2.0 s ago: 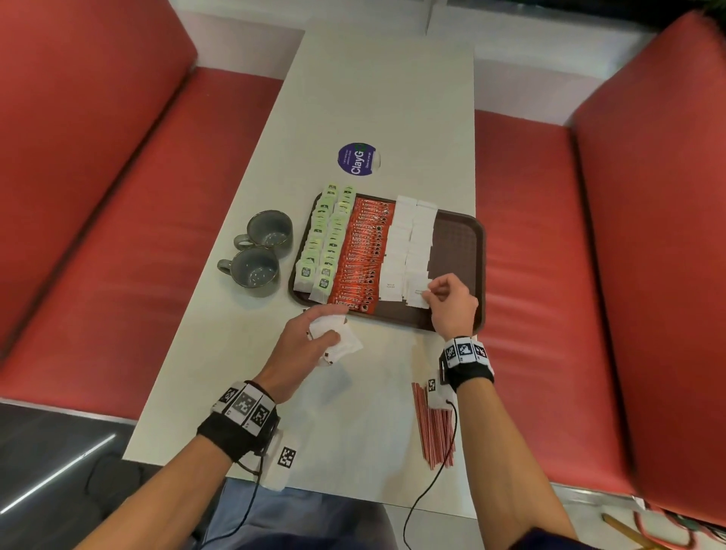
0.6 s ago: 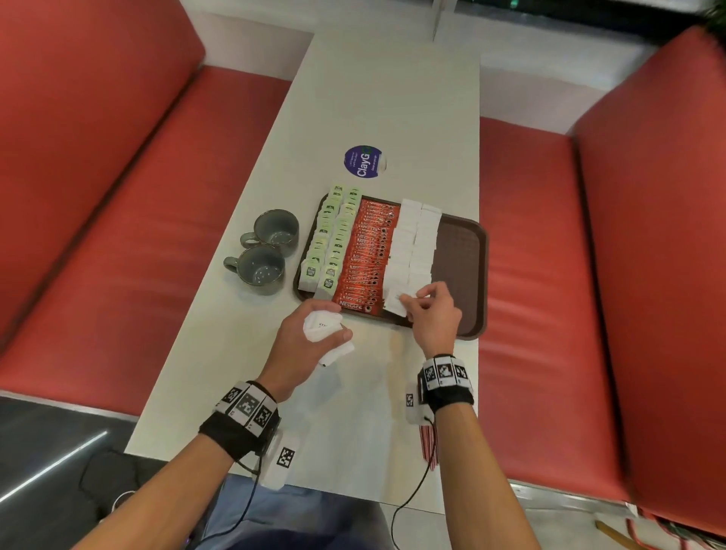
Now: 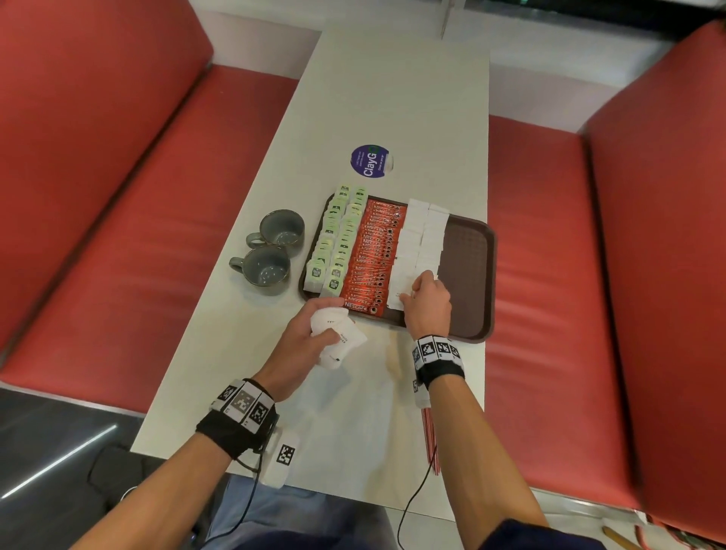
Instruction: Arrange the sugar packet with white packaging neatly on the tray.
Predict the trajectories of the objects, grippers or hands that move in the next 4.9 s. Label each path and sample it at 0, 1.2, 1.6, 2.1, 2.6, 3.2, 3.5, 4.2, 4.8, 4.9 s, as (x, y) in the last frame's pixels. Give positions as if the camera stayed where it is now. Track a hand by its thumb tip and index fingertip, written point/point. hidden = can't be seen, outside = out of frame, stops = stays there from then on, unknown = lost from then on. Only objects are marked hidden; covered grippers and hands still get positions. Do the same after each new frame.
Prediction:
stack of white sugar packets: (338, 335) (340, 348) (341, 339) (343, 335) (348, 336) (349, 327) (349, 329) (362, 332) (357, 323) (357, 322)
white sugar packet: hidden (382, 312) (375, 307) (367, 312) (381, 314) (383, 318) (385, 312) (412, 306) (422, 304) (421, 302)
left hand: (338, 335)/(343, 302) (351, 313)/(361, 321) (358, 316)/(357, 318) (355, 305)/(362, 311) (364, 311)/(366, 312) (371, 304)/(369, 306) (367, 305)/(371, 311) (375, 310)/(383, 310) (370, 323)/(356, 275) (372, 322)/(356, 275)
right hand: (404, 294)/(416, 291) (384, 315)/(387, 311) (390, 314)/(392, 305) (382, 334)/(382, 333) (395, 320)/(403, 311) (400, 323)/(400, 303) (399, 328)/(393, 309) (425, 300)/(439, 302) (428, 305)/(437, 302) (421, 295)/(426, 298)

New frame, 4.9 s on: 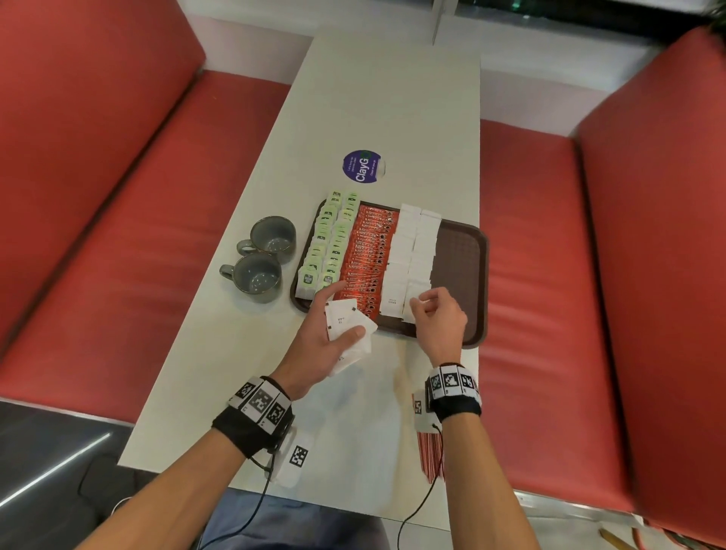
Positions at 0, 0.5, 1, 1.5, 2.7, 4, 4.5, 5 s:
stack of white sugar packets: (348, 330) (359, 345) (342, 335) (334, 334) (341, 336) (344, 336) (333, 363) (338, 359)
white sugar packet: hidden (359, 319) (369, 310) (410, 312) hidden hidden hidden hidden
white sugar packet: hidden hidden hidden hidden (363, 321) (412, 313) (416, 317) hidden
left hand: (363, 330)/(347, 283) (378, 348)/(359, 312) (353, 316)/(352, 307) (339, 318)/(337, 315) (334, 309)/(344, 318) (354, 331)/(347, 324) (352, 321)/(348, 338) (350, 321)/(353, 339)
right hand: (413, 301)/(418, 304) (369, 314)/(372, 316) (380, 320)/(390, 313) (407, 314)/(404, 313) (384, 319)/(383, 319) (392, 301)/(393, 309) (355, 346)/(358, 347) (376, 331)/(388, 330)

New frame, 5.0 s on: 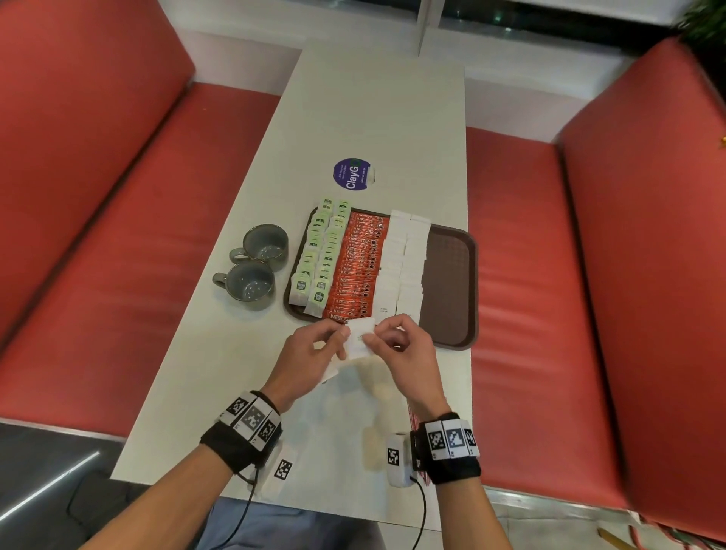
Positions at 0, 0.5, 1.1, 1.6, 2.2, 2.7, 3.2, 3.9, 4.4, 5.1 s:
stack of white sugar packets: (332, 363) (319, 362) (321, 355) (337, 341) (338, 341) (342, 329) hidden hidden hidden hidden
white sugar packet: (360, 337) (388, 314) (378, 309) (364, 323) (385, 317) stops
white sugar packet: hidden hidden hidden hidden hidden hidden (362, 322) (387, 328) (406, 321) (406, 320)
left hand: (343, 325)/(347, 343) (320, 341)/(332, 343) (326, 340)/(335, 328) (354, 322)/(359, 322) (339, 340)/(339, 313) (342, 324)/(337, 321) (361, 340)/(350, 318) (361, 337)/(361, 332) (369, 345)/(380, 325) (394, 351)/(406, 326)
right hand: (370, 335)/(381, 334) (400, 320)/(403, 311) (386, 308)/(385, 303) (387, 330)/(376, 323) (398, 316)/(399, 313) (379, 302)/(377, 315) (376, 318)/(377, 312) (393, 332)/(411, 327) (415, 325)/(419, 319) (432, 264)/(436, 254)

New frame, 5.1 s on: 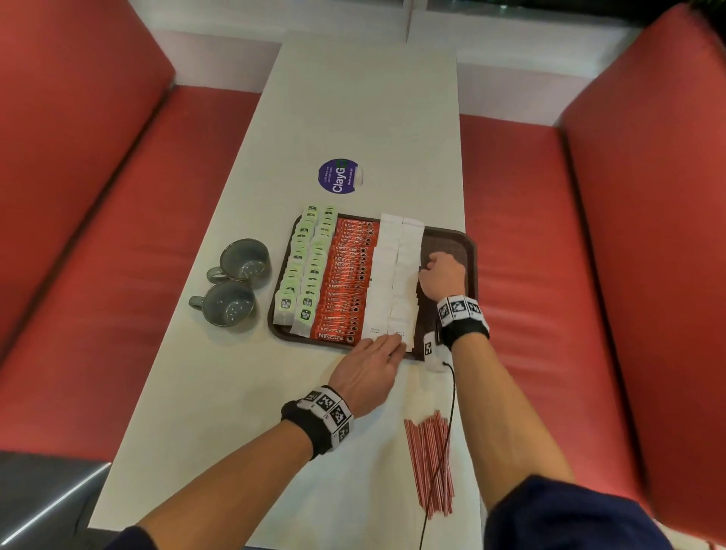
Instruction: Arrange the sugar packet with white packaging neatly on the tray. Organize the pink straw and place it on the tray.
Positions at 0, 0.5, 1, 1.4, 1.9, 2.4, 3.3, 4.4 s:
bundle of pink straws: (430, 462) (430, 462) (430, 462) (417, 447) (390, 422) (354, 413) (334, 409) (297, 430)
left hand: (388, 371)/(400, 342) (393, 365)/(403, 340) (342, 427)/(354, 426) (332, 455)/(345, 457) (361, 434)/(365, 434) (360, 418)/(374, 403) (357, 411)/(330, 428) (324, 432)/(293, 455)
right hand: (427, 271)/(431, 260) (428, 269)/(427, 259) (454, 423)/(460, 435) (405, 445)/(425, 456) (380, 424)/(387, 422) (351, 438)/(363, 404) (393, 415)/(425, 404) (386, 438)/(390, 432)

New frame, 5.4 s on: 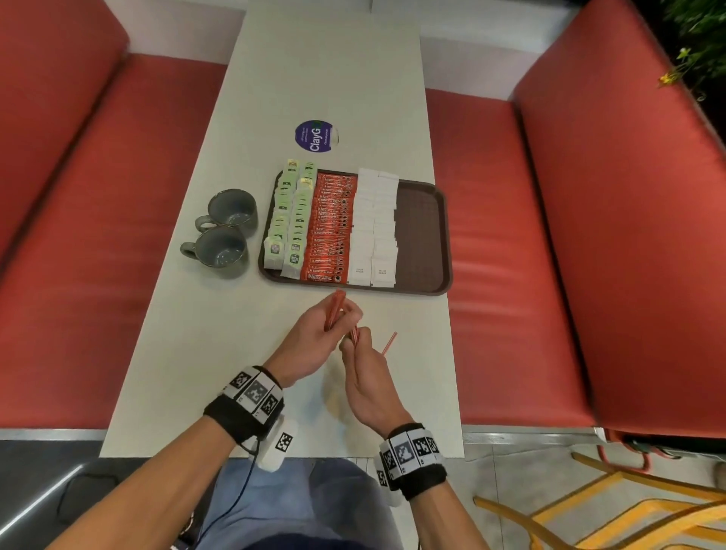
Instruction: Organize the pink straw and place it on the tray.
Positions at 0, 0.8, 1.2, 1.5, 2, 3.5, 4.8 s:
bundle of pink straws: (334, 313) (397, 344) (379, 337) (354, 325) (354, 307) (349, 268) (345, 260)
left hand: (357, 314)/(359, 319) (378, 348)/(382, 345) (377, 356)/(368, 351) (376, 342)/(378, 343) (373, 315)/(371, 306) (375, 276)/(378, 272) (363, 266)/(349, 276)
right hand: (347, 342)/(344, 341) (410, 377)/(410, 382) (388, 355)/(377, 365) (392, 325)/(379, 340) (362, 316)/(352, 312) (382, 298)/(368, 311) (430, 235)/(447, 226)

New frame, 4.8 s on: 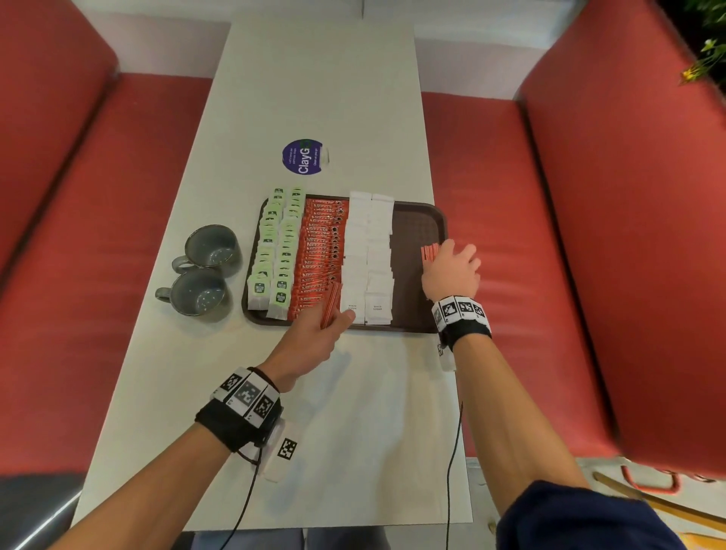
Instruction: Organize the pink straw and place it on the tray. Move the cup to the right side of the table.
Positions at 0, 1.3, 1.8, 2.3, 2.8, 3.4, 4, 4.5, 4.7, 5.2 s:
brown tray: (348, 263) (348, 263) (348, 263) (348, 263) (348, 263) (352, 266) (375, 275) (324, 176) (285, 155) (260, 165)
bundle of pink straws: (331, 305) (424, 273) (428, 255) (443, 245) (445, 242) (447, 261) stops
left hand: (352, 312)/(335, 325) (396, 314)/(391, 320) (407, 280)/(404, 278) (423, 276)/(418, 272) (420, 279)/(420, 268) (270, 303)/(263, 286) (264, 313)/(266, 307) (191, 214)/(186, 194) (161, 198)/(151, 182) (167, 201)/(159, 187)
right hand: (429, 265)/(447, 253) (415, 261)/(420, 277) (417, 258)/(431, 252) (444, 275)/(439, 272) (429, 265)/(428, 257) (451, 292)/(451, 302) (481, 304)/(477, 297) (448, 202)/(448, 195) (397, 177)/(395, 177) (353, 189)/(358, 187)

